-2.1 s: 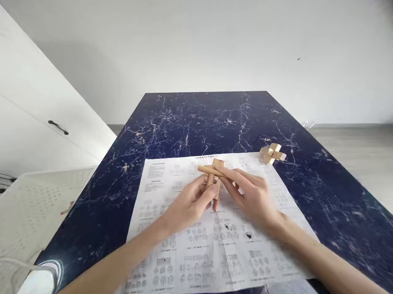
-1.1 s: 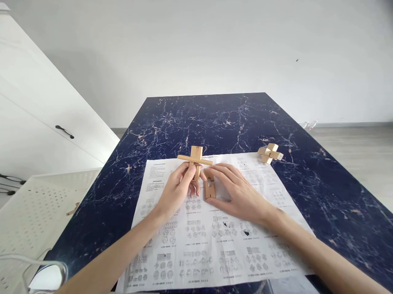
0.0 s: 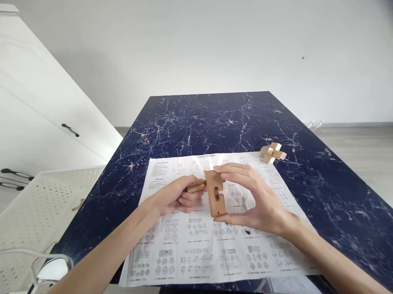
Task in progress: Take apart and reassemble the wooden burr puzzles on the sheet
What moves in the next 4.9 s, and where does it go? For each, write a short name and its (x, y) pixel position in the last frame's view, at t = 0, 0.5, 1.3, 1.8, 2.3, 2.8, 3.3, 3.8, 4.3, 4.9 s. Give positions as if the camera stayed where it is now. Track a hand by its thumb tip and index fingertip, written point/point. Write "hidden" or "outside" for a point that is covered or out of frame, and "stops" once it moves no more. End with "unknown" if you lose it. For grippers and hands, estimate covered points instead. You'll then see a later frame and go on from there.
flat brown wooden piece with side notch: (215, 194) (213, 198) (212, 191) (210, 188) (206, 192) (209, 190) (282, 182) (295, 179) (303, 171) (303, 171)
flat brown wooden piece with slot: (203, 183) (199, 184) (204, 189) (215, 196) (210, 203) (212, 199) (283, 182) (295, 178) (307, 174) (307, 174)
flat brown wooden piece with side notch: (196, 188) (195, 190) (201, 193) (202, 197) (200, 197) (201, 194) (285, 182) (295, 178) (300, 170) (300, 170)
left hand: (207, 179)/(183, 194) (206, 178)/(180, 196) (209, 179)/(196, 201) (206, 175)/(201, 202) (190, 171)/(209, 209) (188, 171)/(193, 203) (188, 165)/(179, 191) (145, 213)/(129, 234) (132, 232)/(113, 248) (135, 210)/(125, 227)
right hand: (215, 217)/(219, 176) (217, 216)/(214, 180) (218, 205)/(213, 178) (218, 201)/(211, 180) (215, 209)/(210, 189) (217, 205)/(215, 186) (271, 194)/(297, 163) (279, 189)/(310, 166) (261, 231)/(257, 216) (246, 185)/(246, 183)

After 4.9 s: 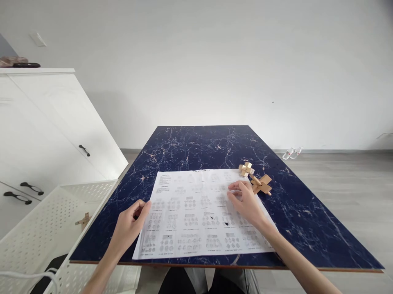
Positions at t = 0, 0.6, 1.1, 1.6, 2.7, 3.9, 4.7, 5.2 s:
pale wooden burr puzzle: (246, 169) (246, 169) (247, 168) (241, 167) (206, 182) (209, 191) stops
left hand: (152, 205)/(144, 219) (165, 172)/(162, 169) (166, 171)/(161, 172) (165, 172)/(162, 172) (211, 193)/(207, 179) (210, 201)/(213, 182) (214, 200)/(210, 178) (214, 199)/(212, 180)
right hand: (228, 192)/(229, 191) (228, 175)/(229, 177) (239, 167)/(245, 164) (235, 167)/(238, 167) (215, 184)/(213, 178) (207, 198)/(211, 202) (209, 194)/(212, 196) (210, 194)/(214, 198)

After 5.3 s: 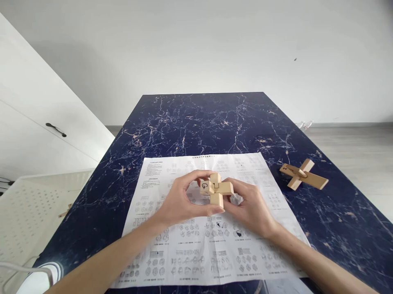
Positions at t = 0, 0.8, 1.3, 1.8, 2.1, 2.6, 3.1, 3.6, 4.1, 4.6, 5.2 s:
pale wooden burr puzzle: (216, 189) (217, 190) (216, 188) (212, 183) (198, 170) (214, 184) (218, 189) (215, 193) (215, 193) (213, 194) (211, 197)
left hand: (224, 212)/(219, 178) (229, 214)/(218, 179) (227, 210)/(221, 184) (209, 175)/(213, 180) (196, 162)/(198, 177) (208, 174)/(215, 186) (216, 182)/(215, 193) (216, 183)/(210, 192) (214, 182)/(207, 195) (215, 189)/(205, 197) (206, 177)/(199, 189)
right hand: (216, 197)/(224, 204) (219, 197)/(224, 204) (216, 200)/(218, 178) (213, 197)/(213, 182) (211, 197)/(217, 176) (222, 182)/(221, 179) (219, 197)/(229, 205) (210, 208)/(217, 215) (205, 207)/(218, 218) (202, 212)/(217, 223) (210, 213)/(214, 217)

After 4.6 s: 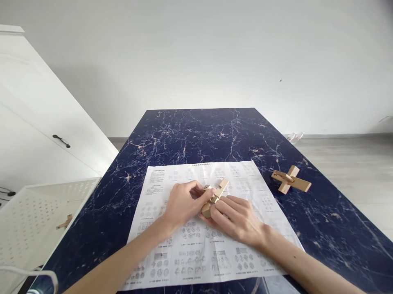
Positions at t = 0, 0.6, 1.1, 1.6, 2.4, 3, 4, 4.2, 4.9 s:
pale wooden burr puzzle: (213, 197) (212, 199) (201, 199) (200, 195) (208, 194) (192, 185) (156, 171) (157, 171) (149, 172)
pale notched wooden block: hidden (208, 210) (235, 191) (228, 188) hidden hidden hidden hidden hidden
left hand: (214, 192)/(206, 201) (206, 181)/(200, 193) (203, 183)/(198, 194) (216, 202)/(209, 180) (211, 201)/(215, 188) (203, 189)/(198, 182) (163, 169)/(155, 164) (166, 168)/(159, 161) (190, 189)/(193, 187)
right hand: (204, 212)/(217, 223) (211, 212)/(214, 217) (236, 179)/(247, 193) (228, 177)/(226, 178) (221, 189)/(215, 182) (222, 190)/(215, 184) (220, 190)/(215, 189) (220, 190)/(214, 190) (287, 182)/(287, 175)

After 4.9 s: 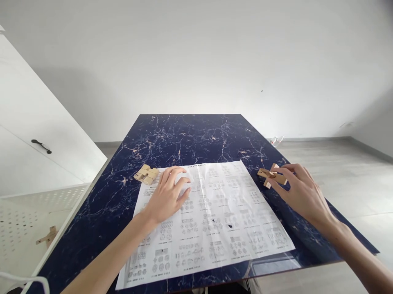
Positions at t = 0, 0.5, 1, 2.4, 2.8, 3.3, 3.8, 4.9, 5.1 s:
flat brown wooden piece with side notch: (271, 176) (272, 180) (231, 179) (192, 189) (193, 187) (193, 189) (201, 178) (201, 182) (201, 182)
flat brown wooden piece with slot: (273, 176) (273, 178) (233, 174) (190, 181) (190, 179) (189, 180) (186, 177) (185, 180) (191, 182)
flat brown wooden piece with side notch: (270, 174) (270, 176) (224, 178) (193, 184) (195, 183) (197, 185) (190, 183) (185, 180) (187, 180)
left hand: (188, 188)/(191, 186) (190, 190)/(192, 189) (193, 187)/(194, 185) (192, 179)/(192, 179) (192, 181)/(191, 185) (190, 179)/(190, 184) (186, 173)/(187, 179) (176, 167)/(180, 178) (180, 170)/(183, 180)
right hand: (271, 178)/(271, 172) (271, 176)/(271, 176) (235, 169)/(236, 170) (197, 177)/(198, 183) (196, 180)/(197, 183) (188, 215)/(191, 168) (195, 197)/(201, 161) (188, 198)/(198, 161) (185, 197)/(192, 164)

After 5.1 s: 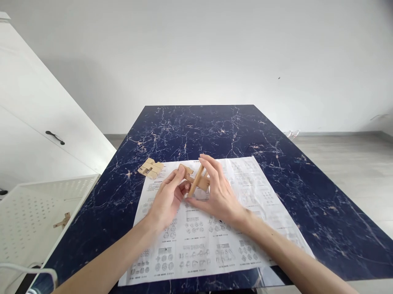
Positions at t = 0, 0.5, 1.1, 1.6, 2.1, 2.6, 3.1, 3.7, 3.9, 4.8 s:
flat brown wooden piece with side notch: (205, 183) (205, 183) (205, 183) (205, 183) (205, 183) (205, 183) (209, 182) (186, 201) (159, 211) (136, 202)
flat brown wooden piece with slot: (196, 180) (200, 182) (201, 182) (209, 172) (219, 176) (219, 179) (210, 176) (190, 202) (166, 204) (145, 187)
flat brown wooden piece with side notch: (192, 177) (194, 176) (193, 175) (182, 177) (185, 187) (196, 178) (198, 181) (181, 204) (156, 211) (134, 206)
left hand: (185, 166)/(188, 176) (183, 165)/(187, 173) (182, 165)/(184, 174) (175, 159)/(179, 171) (188, 168)/(187, 173) (202, 164)/(199, 168) (212, 187)/(213, 164) (195, 204)/(193, 188) (172, 209)/(169, 193) (151, 206)/(126, 182)
right hand: (190, 194)/(198, 159) (195, 191)/(201, 164) (199, 191)/(201, 164) (201, 187)/(210, 157) (213, 188)/(215, 161) (214, 190)/(213, 168) (210, 191)/(207, 161) (220, 171)/(215, 162) (219, 171)/(216, 164) (227, 183)/(222, 179)

